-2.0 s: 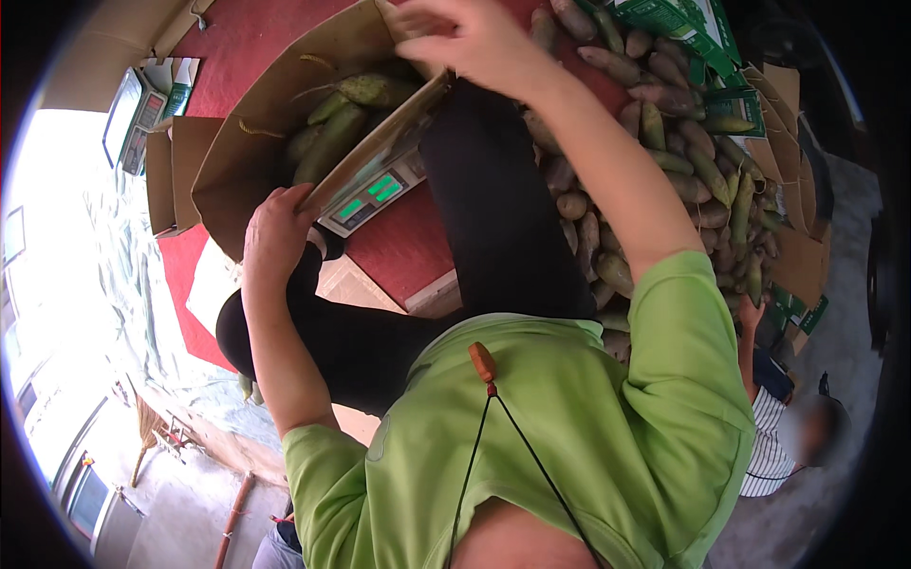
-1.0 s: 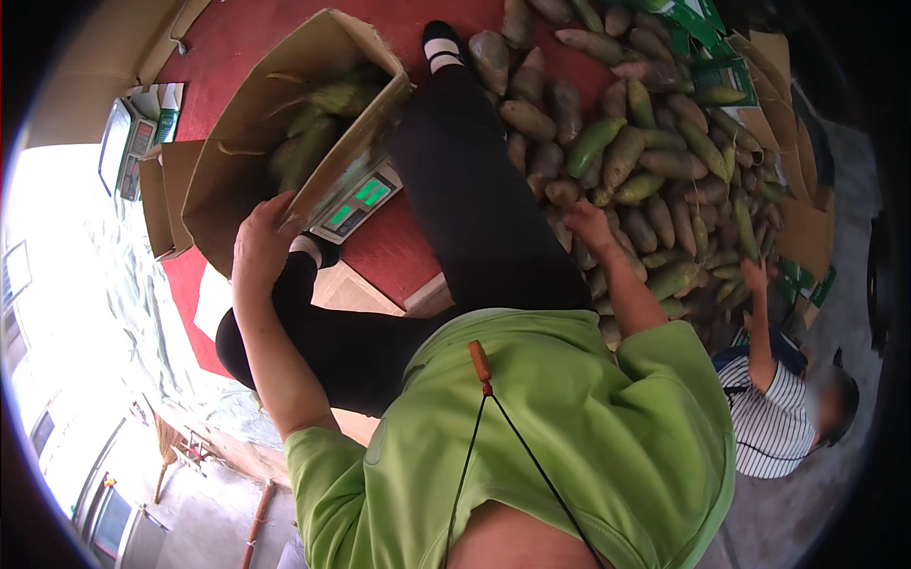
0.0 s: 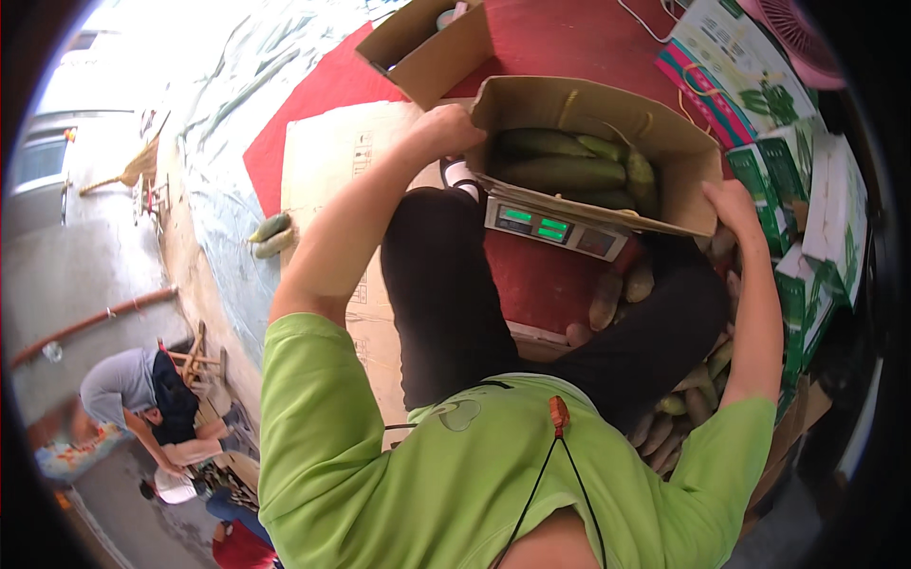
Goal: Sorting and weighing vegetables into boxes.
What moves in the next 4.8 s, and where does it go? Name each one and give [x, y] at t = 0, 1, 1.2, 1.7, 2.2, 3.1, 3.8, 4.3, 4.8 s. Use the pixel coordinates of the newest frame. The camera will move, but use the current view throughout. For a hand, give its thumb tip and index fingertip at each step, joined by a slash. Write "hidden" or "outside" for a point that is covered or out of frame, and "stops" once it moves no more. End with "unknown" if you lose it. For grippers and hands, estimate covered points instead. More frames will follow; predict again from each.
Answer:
brown cardboard box of radishes: [591, 156] [293, 275] [296, 319] [332, 354] hidden hidden hidden hidden hidden
green and white printed carton: [836, 213] [836, 213] [836, 213] [836, 213] [836, 213] [827, 268] [823, 226] [824, 217] [859, 297]
left hand: [484, 137]/[462, 148] [225, 313]/[223, 317] [241, 332]/[233, 339] [240, 298]/[236, 294] [600, 260]/[641, 212] [792, 376]/[796, 373] [738, 269]/[744, 265] [642, 242]/[647, 236] [628, 215]/[633, 210]
right hand: [706, 184]/[714, 196] [352, 270]/[359, 261] [354, 317]/[356, 301] [294, 289]/[312, 278] [760, 197]/[750, 196] [806, 270]/[811, 272] [809, 234]/[816, 239] [823, 244]/[821, 247] [836, 345]/[837, 347]

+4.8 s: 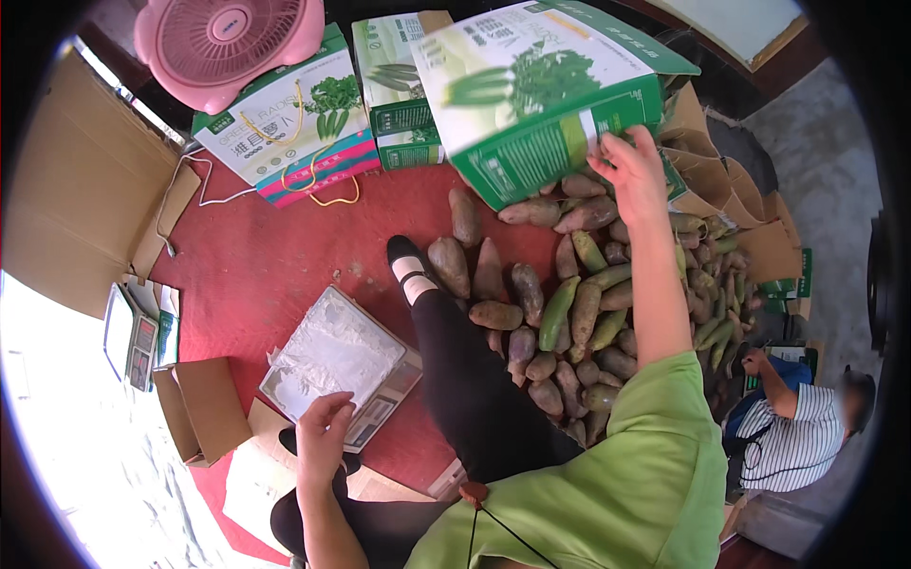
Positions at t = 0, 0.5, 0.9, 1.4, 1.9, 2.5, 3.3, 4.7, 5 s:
green and white printed carton: [541, 100] [407, 166] [223, 395] [288, 403] [329, 406] [318, 393] [330, 378] [301, 418] [305, 404]
short yellow-green radish: [608, 329] [608, 329] [608, 329] [608, 329] [608, 329] [608, 329] [607, 327] [295, 402] hidden
left hand: [348, 410]/[348, 397] [276, 422]/[261, 403] [232, 452]/[169, 456] [310, 447]/[309, 446] [309, 446]/[306, 429] [292, 470]/[286, 447] [296, 476]/[294, 450] [313, 473]/[308, 448] [310, 473]/[304, 450]
right hand: [611, 135]/[616, 129] [543, 238]/[548, 217] [366, 306]/[345, 296] [399, 316]/[380, 296] [553, 301]/[546, 286] [592, 358]/[591, 358] [599, 326]/[598, 336] [300, 404]/[299, 375] [283, 414]/[272, 399]

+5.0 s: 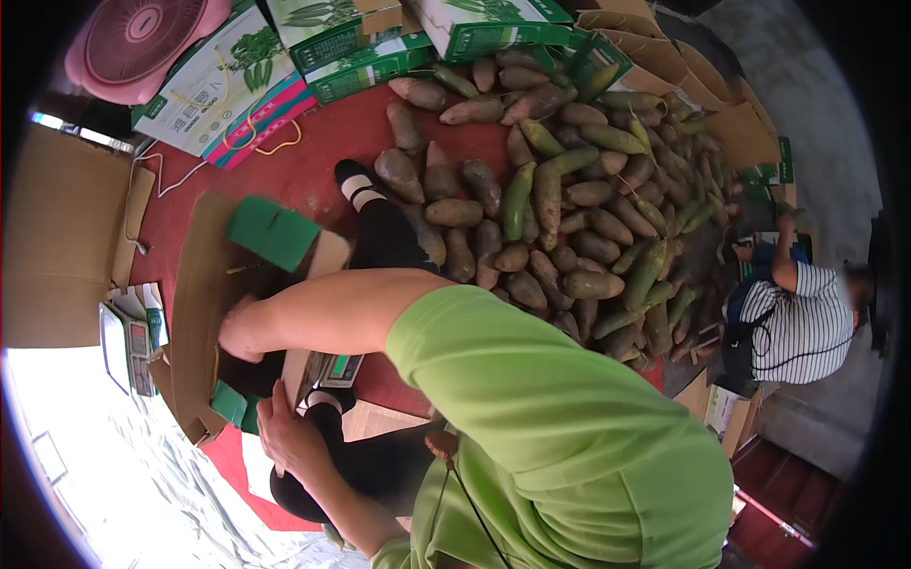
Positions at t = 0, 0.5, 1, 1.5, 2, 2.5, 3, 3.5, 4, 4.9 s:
long thick green radish: [645, 273] [645, 273] [648, 267] [644, 275] [637, 270] [554, 183] [239, 318] hidden hidden hidden
left hand: [287, 404]/[277, 380] [277, 406]/[267, 380] [268, 404]/[259, 378] [268, 406]/[259, 380] [268, 405]/[258, 378] [281, 406]/[268, 378] [283, 400]/[269, 373] [284, 396]/[273, 371] [275, 403]/[264, 377] [278, 413]/[264, 383]
right hand: [258, 353]/[247, 341] [420, 227]/[414, 213] [623, 295]/[627, 290] [637, 273]/[648, 282] [630, 268]/[637, 271] [557, 204]/[555, 176] [249, 307]/[243, 290] [230, 340]/[226, 325] [445, 249]/[442, 233] [601, 236]/[595, 211]

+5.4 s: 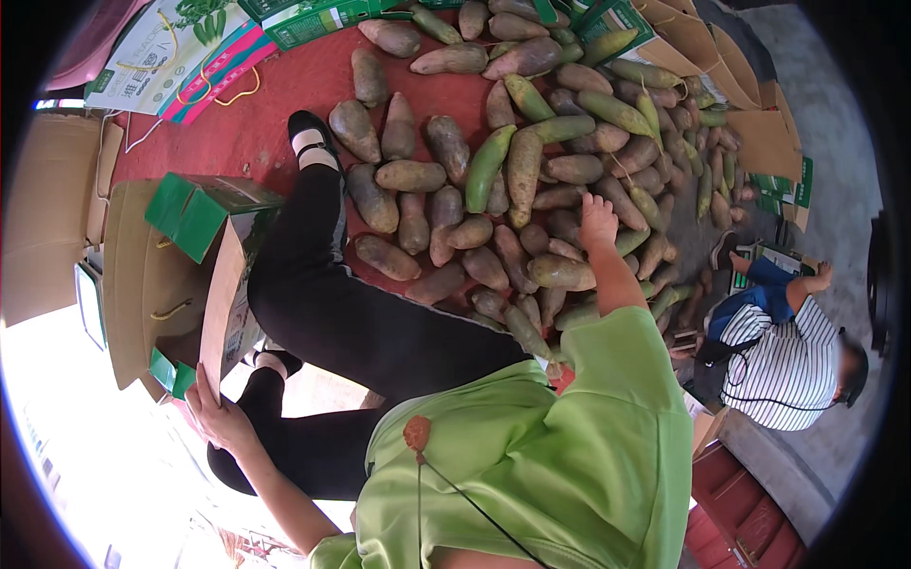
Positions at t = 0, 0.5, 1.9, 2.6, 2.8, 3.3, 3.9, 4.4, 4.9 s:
green and white printed carton: [188, 282] [186, 284] [182, 283] [191, 282] [186, 288] [186, 289] [178, 298] [180, 305] [173, 305]
reddish-brown radish: [598, 216] [575, 176] hidden hidden hidden hidden hidden hidden hidden
tapered green radish: [578, 316] [578, 316] [578, 316] [578, 316] [578, 316] [578, 316] [592, 300] [324, 274] [154, 298]
right hand: [588, 220]/[588, 201] [608, 178]/[625, 163] [278, 181]/[263, 149] [616, 292]/[619, 286] [626, 299]/[627, 303] [625, 276]/[625, 276] [616, 270]/[611, 277] [569, 86]/[531, 96] [107, 294]/[115, 295]

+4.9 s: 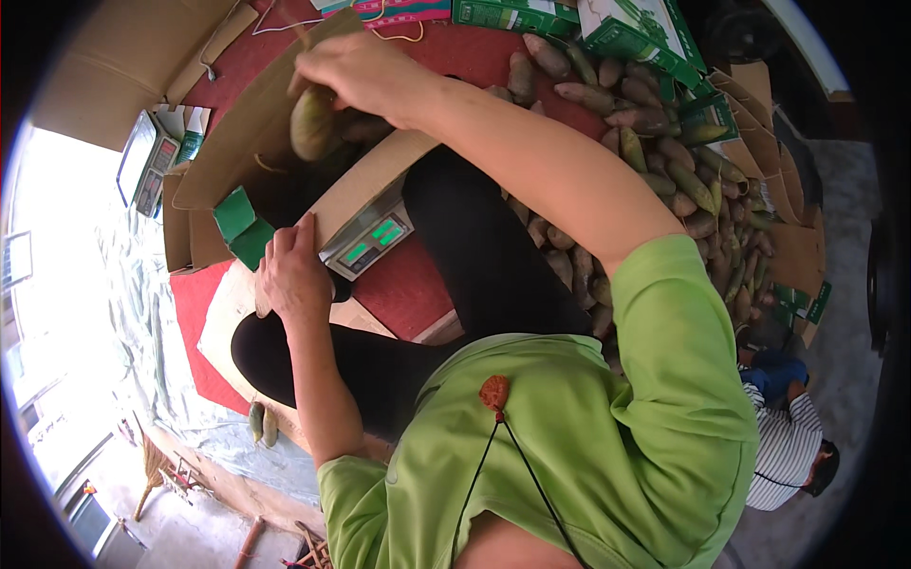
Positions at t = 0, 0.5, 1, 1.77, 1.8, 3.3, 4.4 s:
green and white printed carton: [306, 149] [315, 153] [314, 148] [328, 148] [329, 148] [315, 146] [317, 155]
left hand: [303, 243]/[308, 217] [300, 251]/[303, 220] [297, 255]/[300, 220] [295, 278]/[294, 231] [295, 277]/[294, 231] [281, 251]/[288, 217] [299, 257]/[303, 222]
right hand: [303, 68]/[294, 82] [579, 102]/[574, 100] [584, 237]/[582, 229] [500, 136]/[505, 113] [499, 135]/[504, 113] [585, 337]/[589, 327] [622, 283]/[613, 299]

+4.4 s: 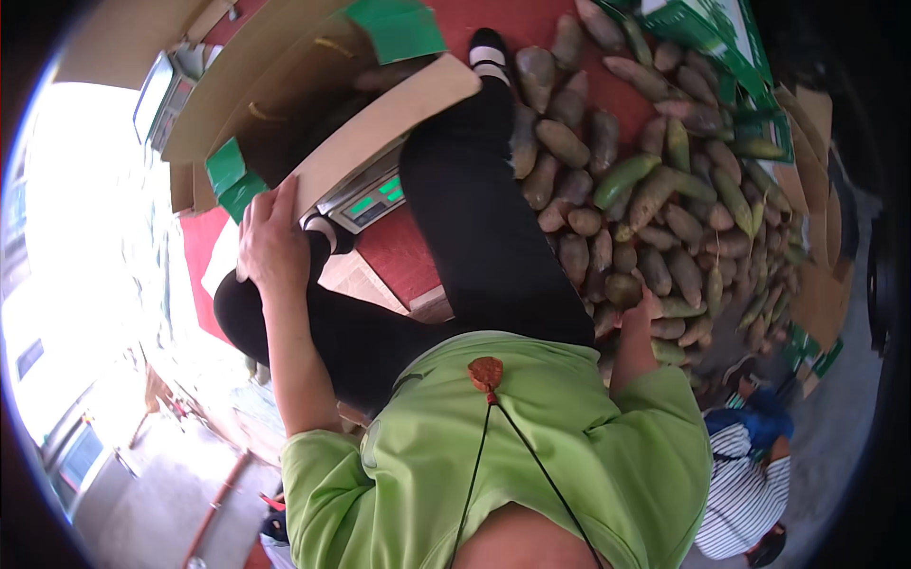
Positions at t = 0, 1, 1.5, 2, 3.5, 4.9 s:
green and white printed carton: [313, 107] [286, 126] [296, 119] [317, 90] [311, 92] [313, 104]
plump brownish-green radish: [623, 290] [280, 84] [258, 106] hidden hidden hidden
right hand: [641, 283]/[629, 296] [332, 86]/[288, 40] [284, 134]/[260, 104] [660, 170]/[668, 146] [620, 273]/[632, 248] [619, 162]/[624, 137]

